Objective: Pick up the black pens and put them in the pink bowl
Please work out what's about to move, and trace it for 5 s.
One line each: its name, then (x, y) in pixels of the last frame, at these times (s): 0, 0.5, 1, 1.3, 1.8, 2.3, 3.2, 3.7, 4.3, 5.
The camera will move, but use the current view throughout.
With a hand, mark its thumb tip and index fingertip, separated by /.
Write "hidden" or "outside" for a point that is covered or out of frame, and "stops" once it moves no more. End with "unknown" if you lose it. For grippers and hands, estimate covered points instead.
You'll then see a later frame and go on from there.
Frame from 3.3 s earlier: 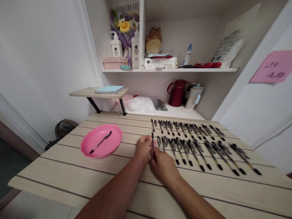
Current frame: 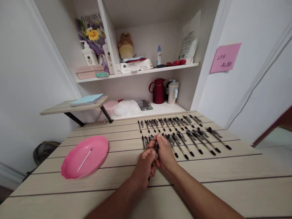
black pen with clear barrel: (154, 157) (154, 154) (131, 147) (126, 147) (125, 146) (125, 146) (139, 157) (140, 158) (139, 159) (139, 161)
clear and black pen cap: (156, 146) (163, 140) (159, 140) (145, 128) (137, 134) (139, 136) stops
left hand: (158, 151)/(158, 157) (155, 154)/(157, 157) (133, 138)/(136, 139) (126, 137)/(129, 138) (124, 138)/(128, 138) (126, 137)/(129, 137) (145, 144)/(148, 147) (145, 143)/(147, 147) (145, 144)/(147, 148) (145, 145)/(149, 149)
right hand: (159, 134)/(155, 140) (167, 130)/(162, 134) (161, 129)/(156, 133) (142, 132)/(143, 133) (139, 138)/(139, 137) (139, 132)/(139, 133) (142, 138)/(144, 142) (143, 137)/(142, 141) (143, 140)/(143, 142) (151, 133)/(152, 133)

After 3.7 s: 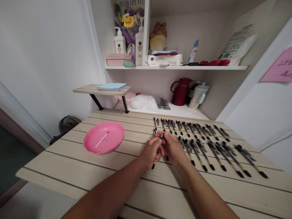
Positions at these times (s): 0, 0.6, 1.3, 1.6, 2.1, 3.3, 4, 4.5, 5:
black pen with clear barrel: (157, 151) (157, 152) (156, 154) (146, 142) (144, 141) (148, 149) (153, 150) (153, 145) (150, 142)
left hand: (163, 139)/(164, 143) (164, 140)/(164, 144) (163, 141)/(165, 146) (148, 131)/(150, 133) (144, 130)/(146, 131) (153, 136)/(152, 137) (156, 139)/(154, 139) (152, 138)/(152, 137) (152, 139)/(153, 136)
right hand: (163, 133)/(160, 136) (162, 135)/(161, 138) (171, 131)/(171, 131) (161, 135)/(164, 136) (158, 138)/(157, 139) (158, 147)/(161, 147) (155, 157)/(155, 151) (154, 148)/(153, 146) (160, 131)/(157, 130)

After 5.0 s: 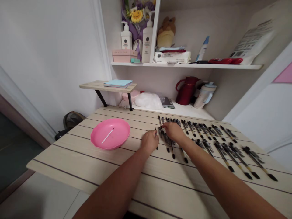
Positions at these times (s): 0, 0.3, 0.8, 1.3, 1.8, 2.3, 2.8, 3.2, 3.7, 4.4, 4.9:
left hand: (157, 137)/(159, 134) (158, 138)/(160, 134) (158, 137)/(160, 134) (157, 138)/(161, 135) (158, 138)/(161, 136) (157, 138)/(160, 134) (165, 139)/(169, 136) (203, 161)/(210, 161) (201, 166)/(211, 167) (197, 164)/(207, 164) (199, 165)/(211, 166)
right hand: (166, 129)/(162, 128) (162, 128)/(160, 128) (160, 128)/(159, 130) (160, 131)/(160, 132) (161, 132)/(161, 133) (164, 131)/(165, 135) (209, 169)/(207, 176) (251, 157)/(250, 164) (244, 132)/(242, 133) (243, 134)/(246, 141) unknown

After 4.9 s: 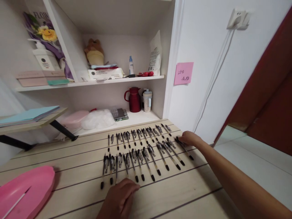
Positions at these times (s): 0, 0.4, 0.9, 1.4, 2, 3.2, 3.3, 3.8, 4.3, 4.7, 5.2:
black pen with clear barrel: (185, 150) (184, 149) (184, 149) (184, 149) (186, 150) (142, 204) (132, 204) (125, 188) (123, 185) (122, 186) (119, 188)
left hand: (133, 195)/(142, 190) (136, 197)/(145, 194) (140, 202)/(149, 198) (141, 203)/(151, 200) (143, 206)/(153, 203) (145, 179)/(149, 180) (139, 178)/(142, 180) (132, 177)/(139, 176) (132, 178)/(140, 178) (131, 179)/(138, 180) (130, 180)/(138, 182)

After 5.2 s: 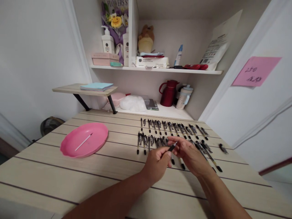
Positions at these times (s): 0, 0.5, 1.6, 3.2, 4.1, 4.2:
black pen with clear barrel: (167, 153) (168, 154) (167, 154) (169, 166) (171, 164) (171, 163)
clear and black pen cap: (223, 148) (223, 148) (223, 148) hidden (179, 141) (178, 142)

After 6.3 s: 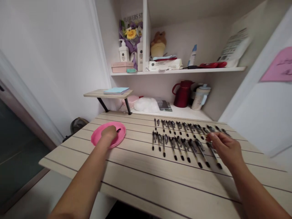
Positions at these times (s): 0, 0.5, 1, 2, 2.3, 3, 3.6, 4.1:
black pen with clear barrel: (214, 155) (214, 155) (243, 151) (189, 164) (190, 165) (188, 161) (186, 161) (186, 154)
left hand: (119, 133)/(117, 135) (152, 133)/(152, 133) (209, 174)/(210, 174) (189, 150)/(189, 155) (191, 151)/(192, 157) (192, 153)/(193, 158) (191, 153)/(192, 157) (190, 152)/(188, 156)

